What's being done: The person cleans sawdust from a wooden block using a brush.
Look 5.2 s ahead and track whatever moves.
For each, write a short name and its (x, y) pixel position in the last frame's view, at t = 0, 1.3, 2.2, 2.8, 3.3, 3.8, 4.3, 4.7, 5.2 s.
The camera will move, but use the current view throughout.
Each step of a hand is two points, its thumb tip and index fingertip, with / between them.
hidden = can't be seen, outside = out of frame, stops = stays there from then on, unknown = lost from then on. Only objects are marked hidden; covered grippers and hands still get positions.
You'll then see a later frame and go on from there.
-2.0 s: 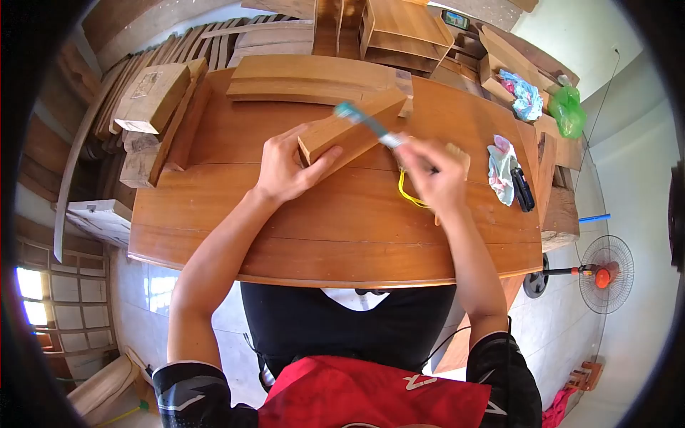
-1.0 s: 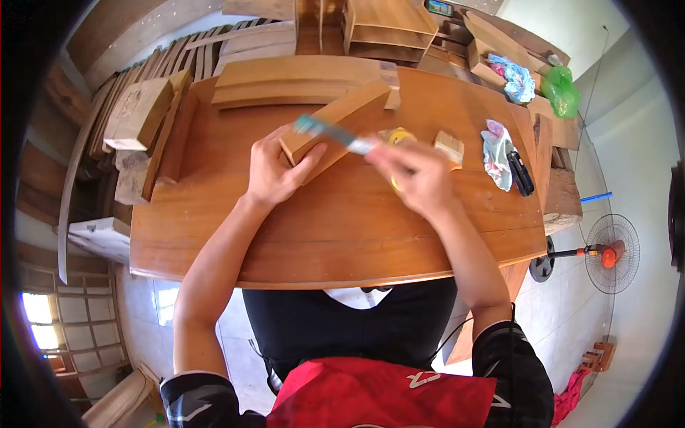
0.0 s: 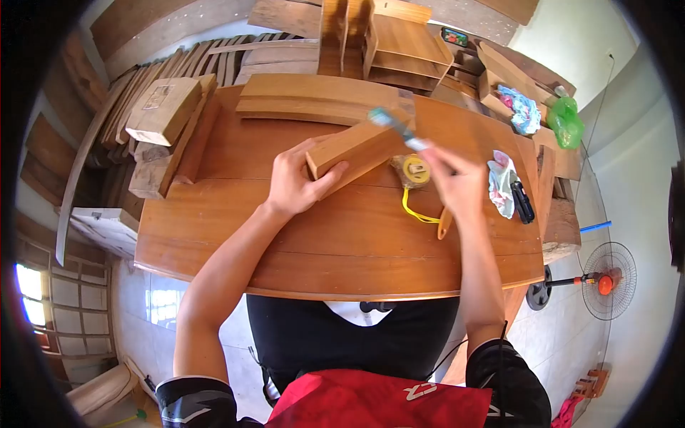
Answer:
teal and white toothbrush: (410, 139) (422, 135) (382, 151) (382, 161) (414, 137) (415, 145) (411, 155) (415, 150) (434, 132)
right hand: (418, 160)/(419, 145) (421, 158)/(424, 144) (387, 175)/(391, 159) (398, 174)/(400, 162) (418, 158)/(418, 148) (425, 162)/(424, 153) (427, 169)/(425, 159) (431, 166)/(428, 157) (443, 155)/(441, 146)

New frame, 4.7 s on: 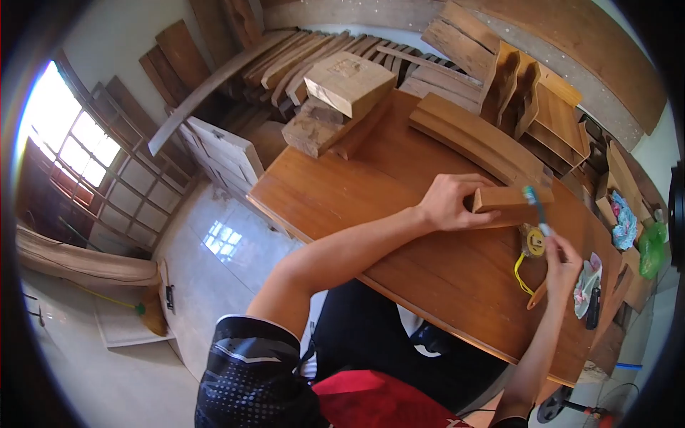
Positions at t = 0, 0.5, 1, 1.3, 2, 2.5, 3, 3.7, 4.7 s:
teal and white toothbrush: (543, 223) (560, 214) (539, 223) (539, 220) (554, 215) (526, 223) (536, 221) (513, 232) (542, 213)
right hand: (549, 242)/(549, 233) (559, 237)/(560, 228) (543, 239)/(545, 230) (545, 236)/(547, 227) (548, 235)/(551, 226) (538, 239)/(541, 229) (542, 238)/(544, 231) (530, 245)/(532, 236) (531, 238)/(535, 230)

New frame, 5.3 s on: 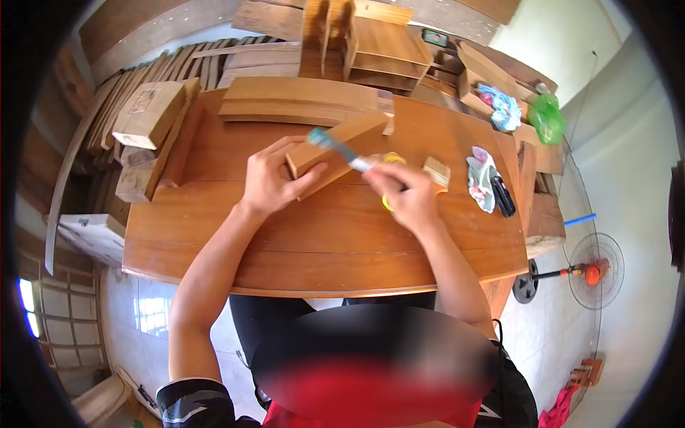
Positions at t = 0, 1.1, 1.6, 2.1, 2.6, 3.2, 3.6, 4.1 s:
teal and white toothbrush: (353, 159) (392, 131) (381, 141) (348, 164) (323, 176) (338, 157) (398, 131) (380, 143)
right hand: (368, 178)/(369, 165) (390, 155)/(390, 145) (392, 165)/(391, 157) (372, 173)/(370, 162) (347, 187)/(350, 174) (362, 181)/(355, 162) (398, 156)/(398, 142) (396, 161)/(394, 145)

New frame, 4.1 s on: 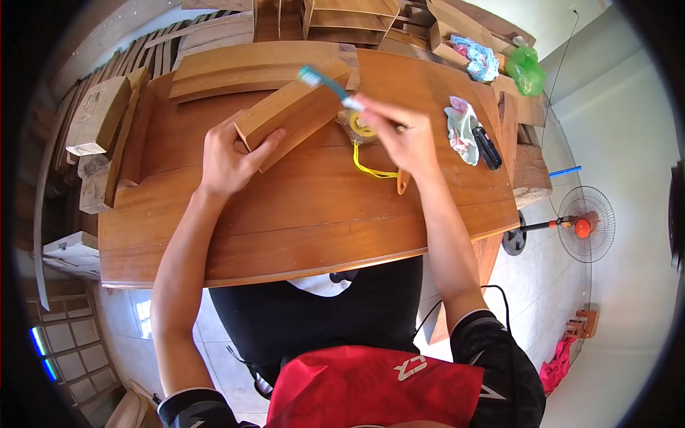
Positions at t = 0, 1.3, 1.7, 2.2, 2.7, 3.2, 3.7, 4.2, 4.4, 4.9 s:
teal and white toothbrush: (346, 98) (353, 92) (351, 92) (336, 113) (345, 104) (351, 90) (302, 148) (320, 116) (332, 101) (330, 104)
right hand: (366, 117)/(362, 98) (369, 113)/(365, 96) (368, 111)/(364, 94) (364, 121)/(359, 104) (358, 129)/(353, 110) (356, 126)/(349, 110) (327, 156)/(319, 139) (336, 142)/(324, 122) (339, 135)/(327, 113) (347, 129)/(333, 111)

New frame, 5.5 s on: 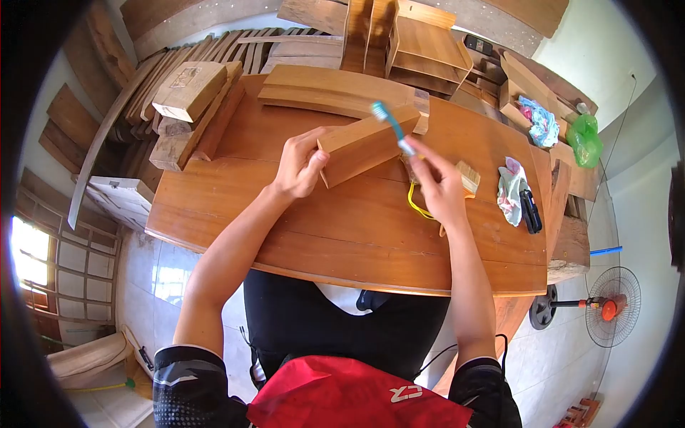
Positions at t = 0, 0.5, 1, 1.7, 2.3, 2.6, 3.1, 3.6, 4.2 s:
teal and white toothbrush: (401, 139) (370, 164) (367, 172) (417, 134) (431, 137) (412, 146) (398, 158) (392, 153) (368, 174)
left hand: (330, 151)/(338, 133) (321, 139)/(337, 135) (321, 139)/(337, 134) (351, 157)/(346, 130) stops
right hand: (404, 169)/(396, 150) (390, 176)/(382, 156) (389, 184)/(380, 164) (423, 158)/(419, 140) (433, 157)/(432, 138) (431, 158)/(429, 139) (412, 175)/(407, 156) (399, 177)/(394, 157) (392, 185)/(384, 164)

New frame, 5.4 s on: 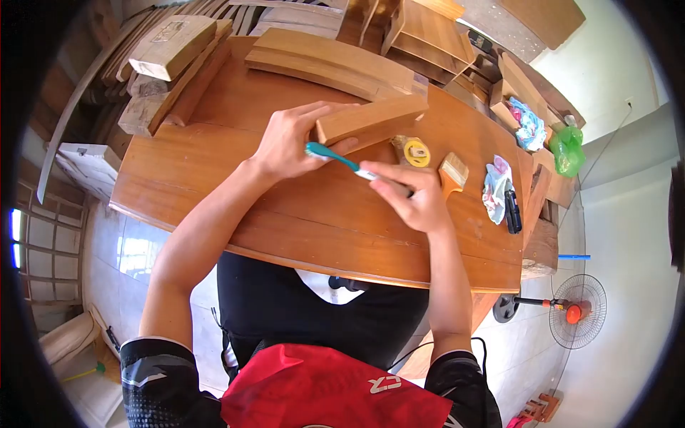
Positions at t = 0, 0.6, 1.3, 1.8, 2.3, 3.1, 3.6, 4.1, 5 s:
teal and white toothbrush: (358, 170) (367, 152) (380, 134) (422, 121) (353, 148) (354, 151) (357, 152) (351, 155) (381, 136)
thick rectangular wooden block: (370, 123) (371, 120) (366, 122) (365, 122) (356, 125) (362, 125) stops
left hand: (351, 141)/(350, 107) (346, 139)/(344, 105) (352, 146)/(350, 101) (347, 135)/(342, 95) (315, 99)/(326, 97) (312, 93)/(322, 113) stops
right hand: (382, 184)/(374, 163) (388, 167)/(385, 147) (397, 156)/(394, 135) (414, 145)/(417, 127) (376, 160)/(377, 136) (367, 169)/(365, 146) (373, 165)/(371, 143) (371, 165)/(369, 144) (392, 156)/(392, 137)

